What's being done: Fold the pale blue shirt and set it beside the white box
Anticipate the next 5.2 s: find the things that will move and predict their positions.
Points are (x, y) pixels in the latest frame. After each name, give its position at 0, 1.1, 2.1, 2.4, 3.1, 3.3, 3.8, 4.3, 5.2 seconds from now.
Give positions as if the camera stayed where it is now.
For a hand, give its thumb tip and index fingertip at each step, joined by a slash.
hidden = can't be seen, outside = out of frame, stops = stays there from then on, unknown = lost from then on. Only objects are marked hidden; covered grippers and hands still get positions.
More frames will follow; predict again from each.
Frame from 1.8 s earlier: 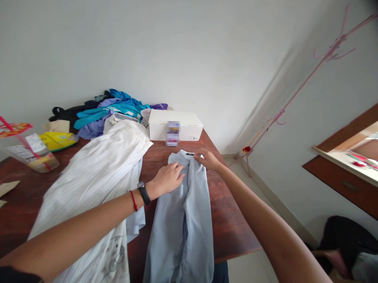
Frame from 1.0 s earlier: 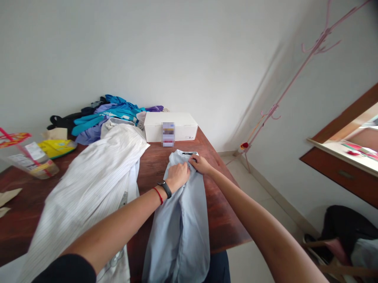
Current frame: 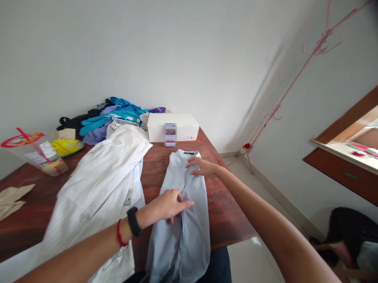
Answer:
pale blue shirt: (184, 212) (184, 206) (185, 210) (186, 209) (196, 197) (193, 197) (192, 207) (193, 210) (194, 217)

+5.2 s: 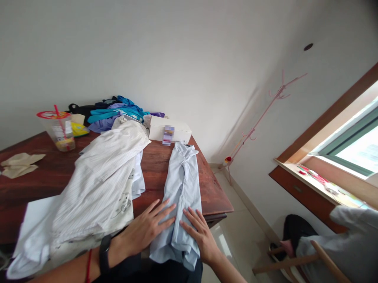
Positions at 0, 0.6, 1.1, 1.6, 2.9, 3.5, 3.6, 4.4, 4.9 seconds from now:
pale blue shirt: (181, 193) (183, 188) (184, 187) (183, 186) (184, 186) (185, 186) (185, 185) (186, 186) (186, 189)
left hand: (156, 223)/(177, 219) (174, 207)/(170, 228) (171, 197)/(171, 186) (166, 198)/(170, 186) (167, 199)/(177, 191) (157, 220)/(176, 204) (159, 219)/(176, 203) (166, 219)/(181, 207) (169, 185)/(172, 192)
right hand: (185, 242)/(179, 223) (197, 212)/(190, 218) (196, 198)/(196, 196) (204, 211)/(206, 191) (197, 201)/(197, 197) (197, 199)/(198, 194) (203, 200)/(201, 192) (201, 223)/(191, 208) (203, 197)/(196, 206)

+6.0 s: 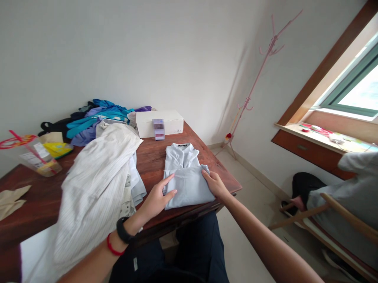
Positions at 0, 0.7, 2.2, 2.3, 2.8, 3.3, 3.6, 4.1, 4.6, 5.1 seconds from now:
pale blue shirt: (185, 178) (185, 181) (185, 186) (185, 185) (186, 184) (185, 179) (185, 180) (182, 181) stops
left hand: (176, 190)/(175, 174) (157, 196)/(171, 187) (156, 199)/(175, 186) (151, 205)/(178, 190) (163, 207)/(178, 183) (171, 194)/(177, 182) (166, 175)/(170, 172) (168, 177)/(159, 164) (183, 181)/(185, 167) (181, 179)/(183, 167)
right hand: (201, 170)/(201, 179) (206, 184)/(207, 182) (201, 181)/(202, 175) (201, 181)/(202, 177) (198, 176)/(201, 175) (208, 197)/(199, 177) (200, 174)/(200, 178) (197, 172)/(199, 164) (186, 176)/(182, 167) (185, 179)/(185, 168)

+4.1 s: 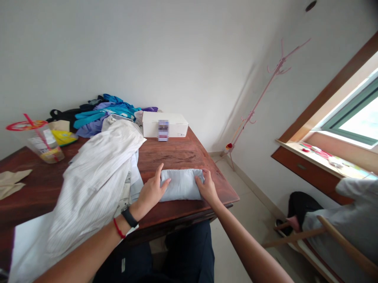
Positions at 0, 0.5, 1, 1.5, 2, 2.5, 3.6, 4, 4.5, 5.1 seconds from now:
pale blue shirt: (182, 185) (183, 185) (182, 186) (182, 186) (184, 187) (183, 187) (181, 186) (185, 183) (184, 184) (177, 175)
left hand: (168, 178)/(161, 164) (183, 184)/(186, 171) (181, 183)/(184, 171) (184, 179)/(184, 169) (183, 180)/(184, 170) (184, 180)/(185, 169) (179, 182)/(182, 172) (188, 175)/(183, 165) (183, 200)/(195, 181) (172, 186)/(186, 174)
right hand: (198, 177)/(200, 170) (186, 180)/(183, 171) (185, 183)/(185, 172) (185, 178)/(186, 169) (184, 176)/(185, 169) (185, 175)/(188, 168) (185, 175)/(188, 169) (202, 166)/(196, 167) (213, 169)/(207, 172) (209, 170)/(206, 171)

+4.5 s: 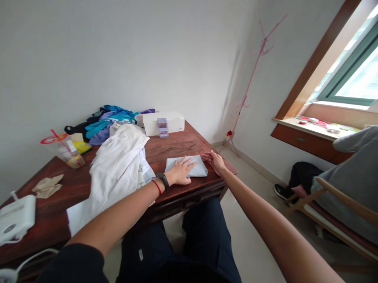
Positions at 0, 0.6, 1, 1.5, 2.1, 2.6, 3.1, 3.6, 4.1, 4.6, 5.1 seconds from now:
pale blue shirt: (187, 167) (181, 161) (180, 159) (181, 163) (174, 161) (171, 157) (172, 162) (182, 141) (187, 132) (183, 133) (183, 133)
left hand: (189, 179)/(197, 163) (177, 170)/(188, 158) (164, 162)/(174, 152) (164, 148)/(164, 149) (167, 147)/(170, 148) (163, 145)/(163, 143) (160, 143)/(163, 144) (162, 149)/(162, 150) (165, 151)/(167, 152) (167, 154)/(169, 154) (174, 163)/(177, 162)
right hand: (210, 150)/(205, 154) (207, 151)/(205, 154) (182, 143)/(183, 145) (177, 149)/(181, 152) (172, 145)/(173, 149) (171, 145)/(167, 152) (170, 149)/(168, 154) (185, 136)/(183, 136) (188, 133)/(187, 132) (176, 145)/(175, 147) (172, 150)/(172, 153)

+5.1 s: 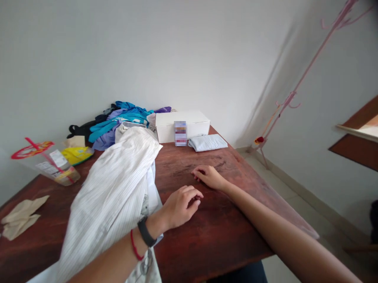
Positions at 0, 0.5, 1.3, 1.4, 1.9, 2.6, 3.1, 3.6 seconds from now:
left hand: (198, 201)/(203, 200) (200, 201)/(204, 201) (199, 205)/(205, 202) (199, 205)/(205, 194) (200, 211)/(206, 182) (199, 205)/(205, 180) (198, 202)/(208, 180) (204, 210)/(208, 180)
right hand: (194, 172)/(194, 177) (196, 173)/(194, 177) (193, 173)/(191, 176) (193, 172)/(190, 177) (188, 213)/(175, 184) (182, 193)/(178, 195) (182, 198)/(183, 191) (181, 197)/(191, 198)

